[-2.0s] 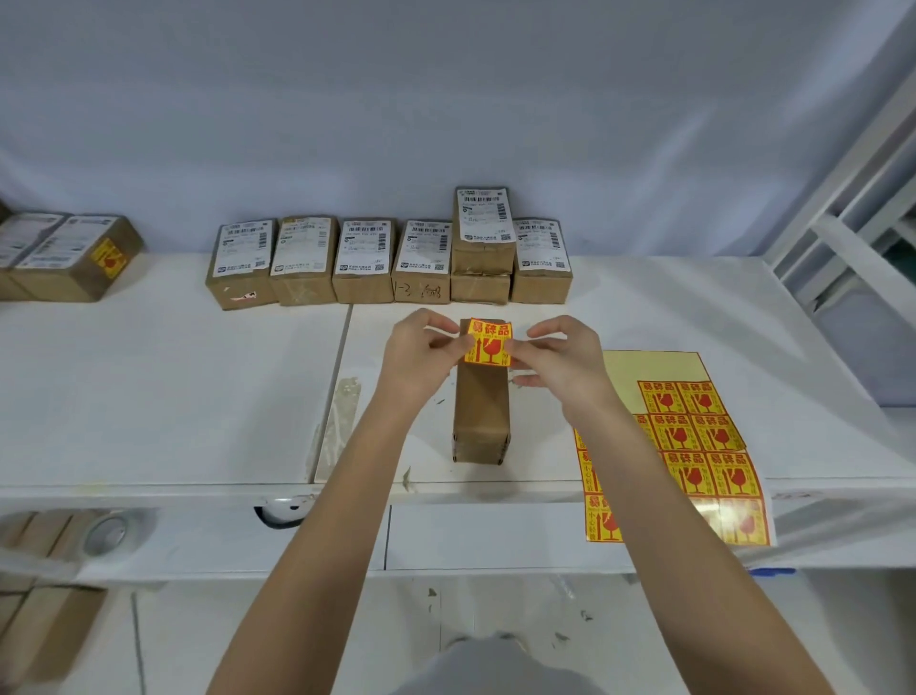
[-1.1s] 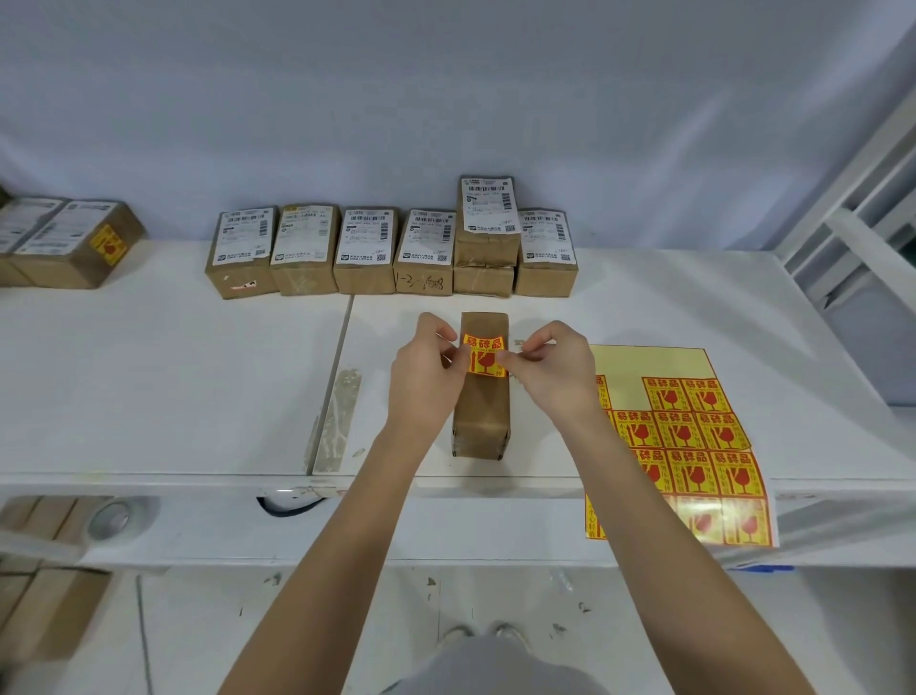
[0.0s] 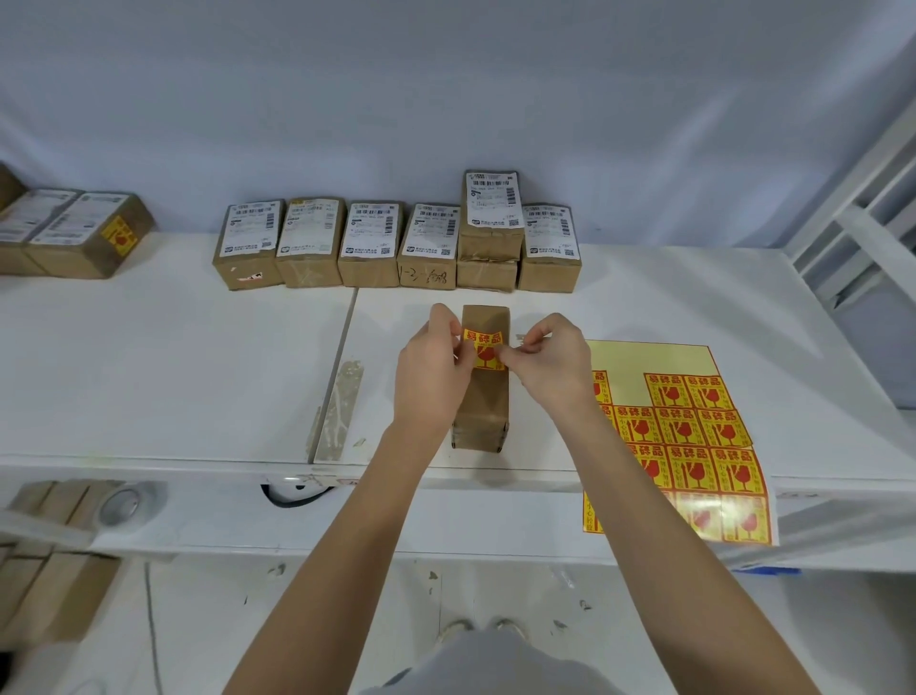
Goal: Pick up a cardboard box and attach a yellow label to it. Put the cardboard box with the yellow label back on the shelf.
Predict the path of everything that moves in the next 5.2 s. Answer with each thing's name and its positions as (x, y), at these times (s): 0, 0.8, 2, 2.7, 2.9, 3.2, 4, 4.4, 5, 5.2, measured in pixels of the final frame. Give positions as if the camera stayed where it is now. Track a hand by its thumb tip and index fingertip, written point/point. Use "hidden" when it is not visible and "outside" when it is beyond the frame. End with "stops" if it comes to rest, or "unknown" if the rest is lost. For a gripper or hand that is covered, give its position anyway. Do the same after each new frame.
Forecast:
brown cardboard box: (482, 380) (482, 380) (483, 380) (485, 380) (484, 378) (486, 379) (485, 378) (481, 362) (369, 358) (308, 354)
yellow fragile sticker: (484, 351) (486, 350) (483, 352) (485, 352) (476, 350) (484, 350) (484, 350) (483, 335) (376, 321) (320, 316)
left hand: (466, 338)/(452, 328) (464, 336)/(455, 328) (457, 337)/(447, 332) (484, 361)/(468, 319) (470, 360)/(465, 318) (469, 362)/(459, 315) (461, 348)/(466, 347) (482, 343)/(455, 322) (383, 332)/(331, 328) (327, 325)/(273, 333)
right hand: (495, 342)/(523, 339) (496, 343)/(515, 343) (484, 369)/(504, 323) (491, 368)/(506, 319) (489, 379)/(478, 329) (491, 371)/(503, 327) (513, 368)/(509, 339) (500, 351)/(488, 325) (391, 330)/(385, 335) (339, 325)/(341, 337)

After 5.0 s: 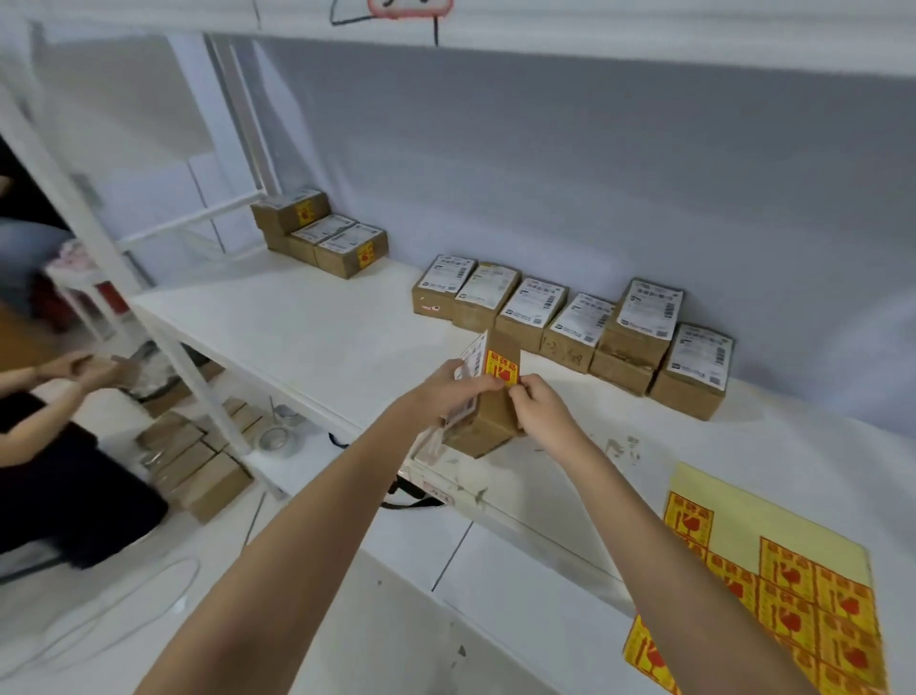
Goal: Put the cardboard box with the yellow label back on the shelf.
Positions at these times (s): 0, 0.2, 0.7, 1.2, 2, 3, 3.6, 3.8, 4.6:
brown cardboard box: (484, 394) (443, 373) (353, 309) (314, 279) (310, 218) (307, 209) stops
yellow fragile sticker: (501, 368) (462, 349) (371, 297) (331, 267) hidden hidden hidden hidden hidden
cardboard box with red-bordered tag: (444, 285) (444, 285) (444, 285) (433, 281) (432, 283) (414, 268) (407, 274) (403, 270) (448, 342)
left hand: (503, 378)/(466, 361) (464, 356)/(426, 349) (370, 304)/(333, 289) (327, 275)/(298, 257) (325, 230)/(297, 205) (321, 222)/(305, 194) (320, 196)/(308, 189) (345, 199)/(344, 195) (438, 319)/(456, 312)
right hand: (510, 380)/(504, 383) (472, 360)/(470, 371) (409, 303)/(420, 308) (412, 276)/(441, 271) (401, 280)/(434, 259) (385, 262)/(427, 244) (380, 264)/(425, 251) (378, 253)/(426, 255) (431, 356)/(462, 375)

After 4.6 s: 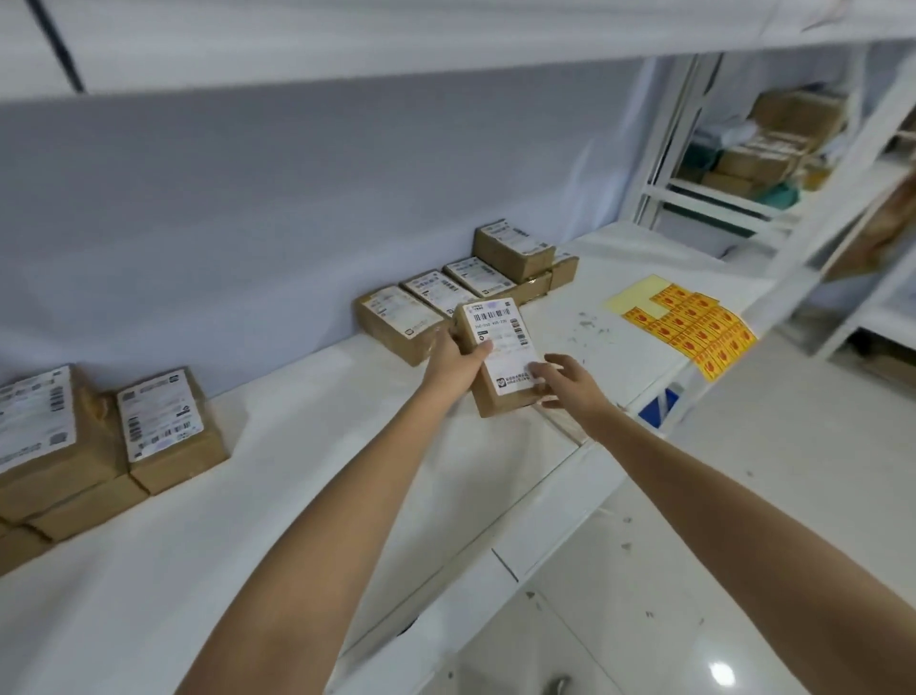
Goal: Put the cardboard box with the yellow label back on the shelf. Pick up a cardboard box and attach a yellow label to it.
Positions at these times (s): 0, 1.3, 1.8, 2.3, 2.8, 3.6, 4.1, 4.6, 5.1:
cardboard box with red-bordered tag: (498, 355) (661, 332) (622, 328) (615, 330) (606, 318) (605, 333) stops
sheet of yellow fragile stickers: (683, 321) (683, 321) (683, 321) (683, 321) (683, 321) (709, 312) (694, 321) stops
left hand: (487, 343)/(467, 333) (680, 324)/(656, 338) (641, 320)/(637, 327) (645, 322)/(603, 323) (664, 324)/(631, 309) (696, 332)/(669, 326) (685, 342)/(656, 337) stops
right hand: (533, 365)/(542, 360) (700, 339)/(683, 335) (649, 323)/(639, 324) (640, 319)/(637, 326) (661, 312)/(662, 315) (640, 313)/(629, 306) (639, 312)/(634, 309) (646, 306)/(643, 307) (644, 305)/(646, 303)

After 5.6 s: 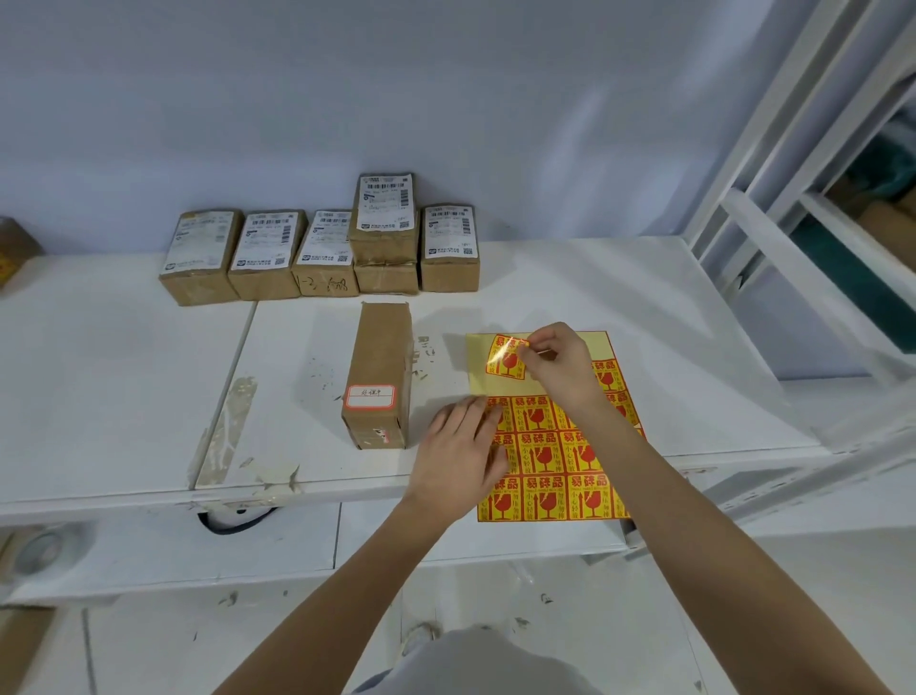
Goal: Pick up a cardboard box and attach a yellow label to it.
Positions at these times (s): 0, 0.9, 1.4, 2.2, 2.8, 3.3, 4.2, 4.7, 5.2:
cardboard box with red-bordered tag: (379, 374) (372, 352) (382, 375) stops
yellow fragile sticker: (507, 357) (509, 295) (398, 305) (358, 329) (385, 338) (373, 317) (379, 339) stops
sheet of yellow fragile stickers: (554, 423) (548, 396) stops
left hand: (502, 443)/(492, 417) (466, 317)/(454, 292) (389, 308)/(385, 310) (341, 316)/(343, 323) (361, 321)/(369, 329) (354, 314)/(360, 315) (363, 332)/(367, 326) stops
right hand: (517, 346)/(527, 341) (519, 296)/(540, 277) (410, 306)/(424, 279) (379, 329)/(389, 302) (407, 339)/(412, 321) (403, 321)/(399, 310) (403, 336)/(403, 319) stops

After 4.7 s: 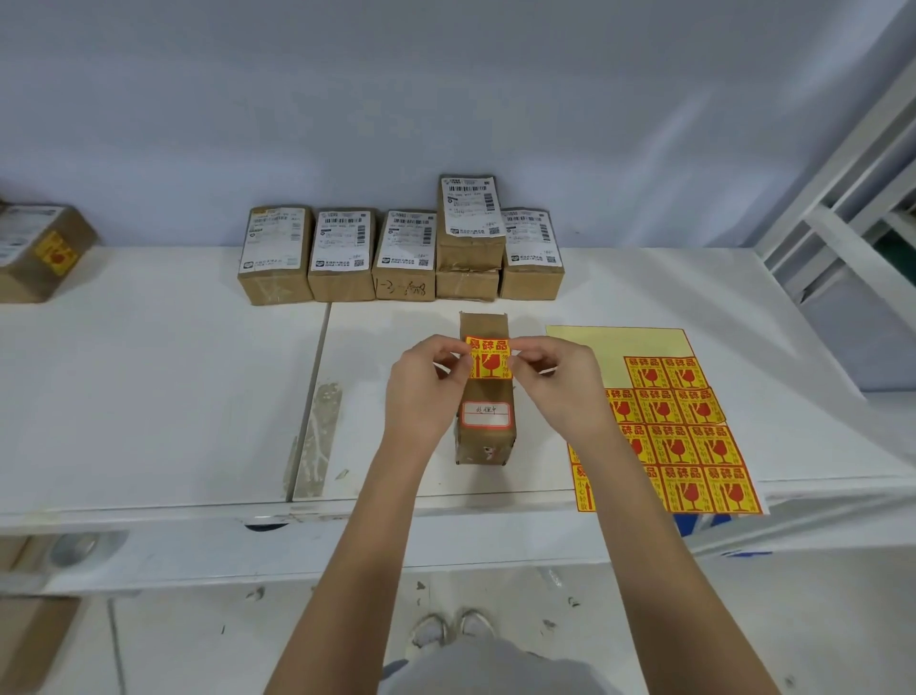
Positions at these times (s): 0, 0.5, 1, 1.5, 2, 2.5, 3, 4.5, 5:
left hand: (465, 348)/(466, 340) (466, 350)/(467, 342) (466, 352)/(468, 344) (466, 351)/(467, 341) (467, 351)/(468, 343) (467, 351)/(467, 341) (468, 351)/(467, 340) (476, 366)/(461, 323) (466, 366)/(440, 341)
right hand: (510, 354)/(505, 338) (509, 352)/(503, 338) (512, 352)/(501, 348) (512, 353)/(504, 350) (512, 353)/(503, 354) (508, 351)/(502, 346) (509, 350)/(502, 341) (490, 375)/(491, 329) (490, 381)/(508, 330)

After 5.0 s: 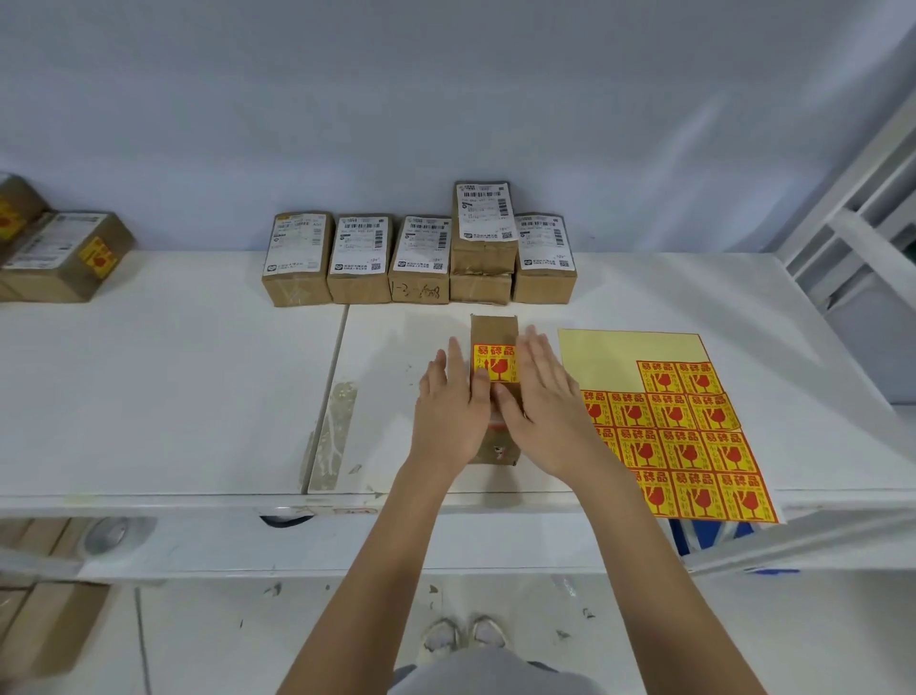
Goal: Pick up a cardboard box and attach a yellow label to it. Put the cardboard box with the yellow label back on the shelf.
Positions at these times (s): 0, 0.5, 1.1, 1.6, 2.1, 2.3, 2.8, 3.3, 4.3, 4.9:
cardboard box with red-bordered tag: (495, 390) (454, 355) (396, 311) (361, 306) (244, 310) (181, 302) (29, 272) (9, 229) outside outside
yellow fragile sticker: (495, 363) (456, 332) (415, 289) (385, 288) (273, 275) hidden hidden hidden hidden (28, 215)
cardboard box with white shipping label: (484, 226) (484, 226) (485, 218) (484, 221) (435, 202) (370, 210) (190, 230) (178, 270) (185, 263) (188, 259)
left hand: (475, 365)/(452, 341) (447, 343)/(424, 323) (412, 293)/(359, 292) (386, 298)/(324, 285) (278, 301)/(193, 274) (217, 296)/(128, 262) (64, 271)/outside (42, 236)/outside (41, 300)/(11, 255) (27, 263)/(17, 233)
right hand: (499, 380)/(518, 330) (462, 339)/(448, 306) (453, 225)/(497, 186) (445, 226)/(501, 187) (380, 197)/(435, 160) (323, 226)/(362, 161) (131, 247)/(199, 183) (123, 277)/(189, 252) (127, 270)/(198, 248) (123, 273)/(207, 259)

